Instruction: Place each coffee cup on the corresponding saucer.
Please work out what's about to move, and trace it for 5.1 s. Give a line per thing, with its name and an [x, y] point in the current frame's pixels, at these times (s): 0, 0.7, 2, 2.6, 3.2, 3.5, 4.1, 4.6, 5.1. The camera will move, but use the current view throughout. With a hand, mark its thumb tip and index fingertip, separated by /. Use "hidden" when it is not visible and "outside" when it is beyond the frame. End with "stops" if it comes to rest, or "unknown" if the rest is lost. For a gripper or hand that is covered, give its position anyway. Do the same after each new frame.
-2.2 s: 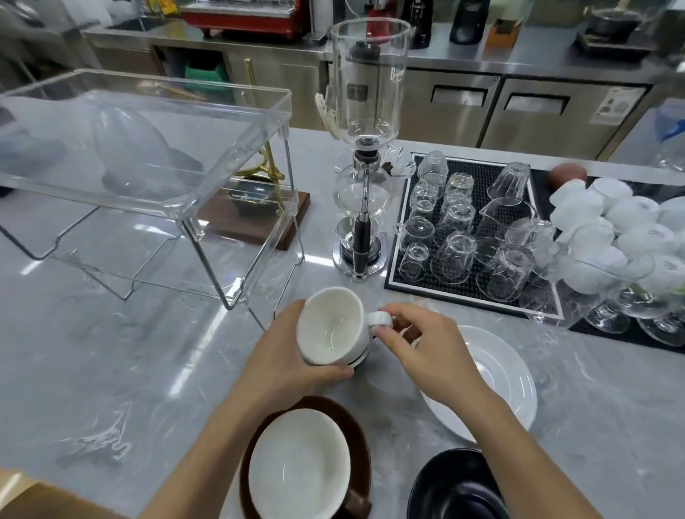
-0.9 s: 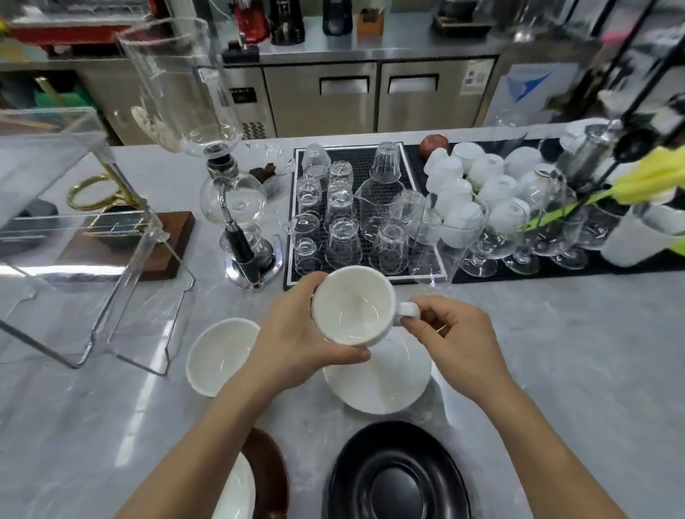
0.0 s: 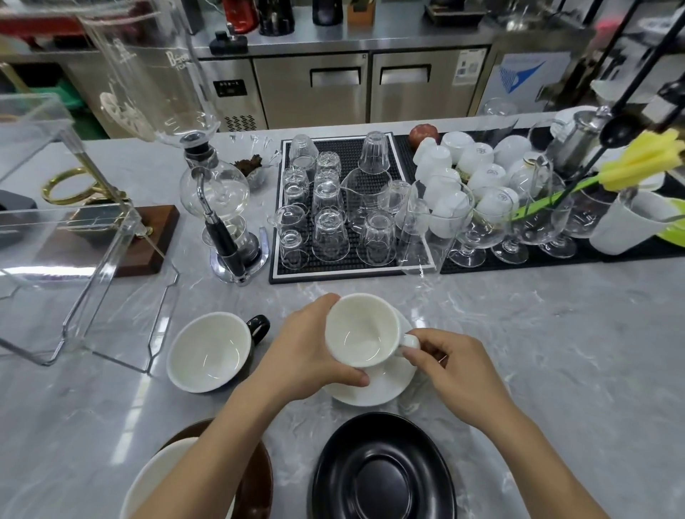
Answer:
black cup with white interior: [212, 352] [212, 352] [212, 352] [206, 355] [194, 357] [192, 385] [293, 463] [378, 513] [390, 517]
left hand: [368, 380]/[353, 315] [372, 383]/[345, 295] [231, 384]/[182, 296] [225, 398]/[190, 314] [215, 412]/[183, 314] [223, 441]/[184, 324] outside/[270, 374] outside/[362, 434] outside/[369, 441]
right hand: [402, 349]/[404, 355] [407, 350]/[402, 340] [255, 346]/[248, 288] [236, 389]/[229, 328] [222, 399]/[214, 315] [229, 434]/[206, 331] outside/[307, 395] outside/[389, 443] outside/[402, 448]

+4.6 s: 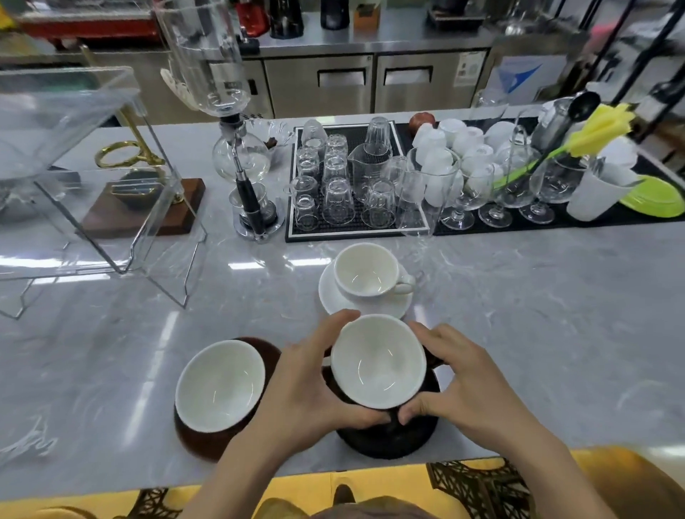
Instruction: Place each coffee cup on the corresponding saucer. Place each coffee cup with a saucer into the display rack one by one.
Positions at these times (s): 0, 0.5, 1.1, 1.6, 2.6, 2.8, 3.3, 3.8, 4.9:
black cup with white interior: [378, 362] [387, 379] stops
left hand: [390, 425]/[366, 316] [405, 442]/[371, 329] [396, 444]/[372, 340] [397, 445]/[368, 340] [376, 394]/[343, 314] [314, 321]/[316, 289] [264, 241]/[294, 253] [293, 237]/[308, 258] [347, 274]/[334, 278]
right hand: [397, 423]/[387, 326] [405, 435]/[397, 341] [402, 439]/[400, 346] [401, 438]/[401, 348] [403, 435]/[422, 331] [409, 386]/[423, 309] [415, 281]/[413, 259] [414, 266]/[416, 257] [388, 270]/[395, 287]

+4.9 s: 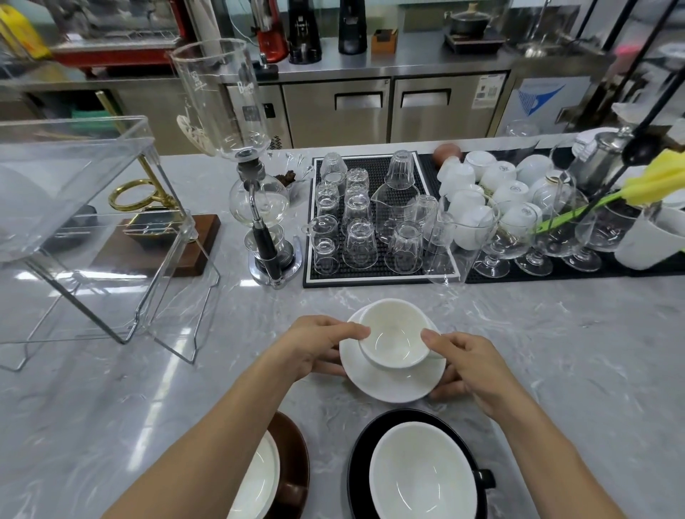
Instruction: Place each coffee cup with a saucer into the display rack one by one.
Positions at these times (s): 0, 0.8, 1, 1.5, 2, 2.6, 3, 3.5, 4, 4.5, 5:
white coffee cup: [395, 334] [371, 322] [344, 334] [222, 398] [23, 478] outside outside outside outside [32, 244] [30, 248]
white saucer: [393, 364] [370, 355] [346, 369] [236, 420] [69, 487] outside outside outside [24, 277] [56, 276] [53, 281]
left hand: [372, 337]/[356, 334] [337, 328]/[324, 319] [306, 348]/[296, 332] [181, 426]/[175, 395] outside/[6, 456] outside outside outside outside outside outside
right hand: [419, 337]/[424, 347] [406, 323]/[412, 330] [383, 336]/[386, 326] [263, 387]/[285, 354] [72, 469]/[152, 400] outside outside outside/[11, 250] [38, 220]/[47, 240] [65, 221]/[108, 238] [60, 224]/[90, 232]

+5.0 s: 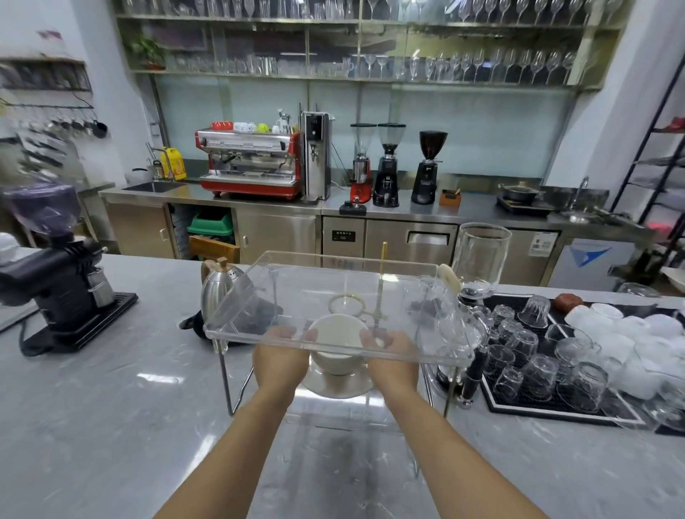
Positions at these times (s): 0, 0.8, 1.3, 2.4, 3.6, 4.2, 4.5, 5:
brown saucer: outside outside outside outside outside outside outside [442, 513]
left hand: [314, 329]/[301, 332] [326, 431]/[308, 388] outside/[367, 514] outside outside outside outside outside
right hand: [362, 328]/[371, 336] [333, 425]/[351, 375] outside outside outside outside outside outside/[509, 497]

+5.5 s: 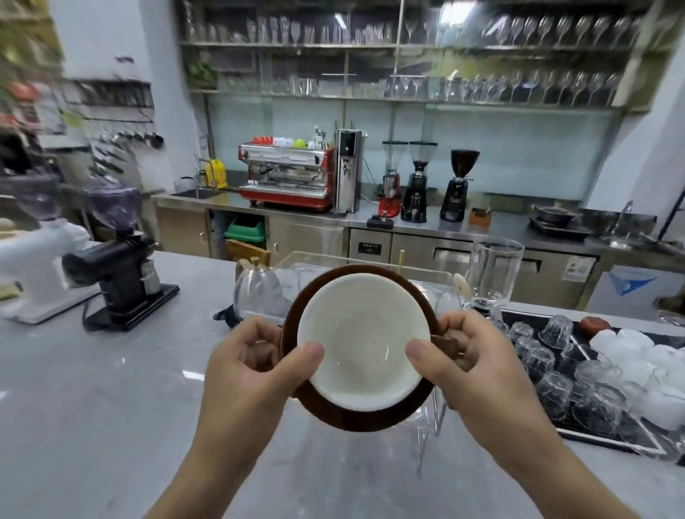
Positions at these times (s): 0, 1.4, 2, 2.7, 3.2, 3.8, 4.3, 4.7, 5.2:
brown cup with white interior: [364, 341] [330, 228] [330, 256] [325, 258] stops
brown saucer: [362, 350] [327, 252] [329, 275] [326, 276] stops
left hand: [321, 356]/[303, 353] [305, 215]/[287, 246] [306, 245]/[288, 265] [300, 246]/[282, 265] [299, 244]/[280, 267] [294, 232]/[276, 264] [317, 222]/[309, 265] [422, 260]/[419, 315] [559, 405]/[563, 456]
right hand: [416, 352]/[420, 333] [351, 220]/[361, 243] [351, 248]/[361, 274] [344, 246]/[355, 269] [342, 244]/[352, 271] [349, 237]/[363, 270] [386, 233]/[396, 256] [455, 265]/[451, 295] [636, 432]/[633, 459]

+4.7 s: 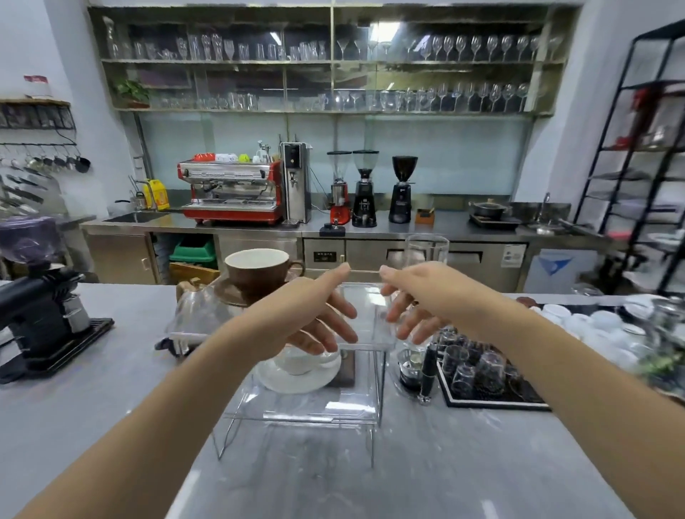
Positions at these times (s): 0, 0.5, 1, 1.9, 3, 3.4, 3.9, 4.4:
black cup with white interior: hidden outside outside outside outside outside [498, 518] outside
left hand: [346, 265]/[351, 318] [480, 383]/[489, 430] [540, 472]/outside outside outside outside [465, 509]/[429, 514] outside
right hand: [377, 267]/[380, 295] [542, 396]/[544, 420] outside outside outside outside [522, 509]/outside [421, 508]/[439, 510]

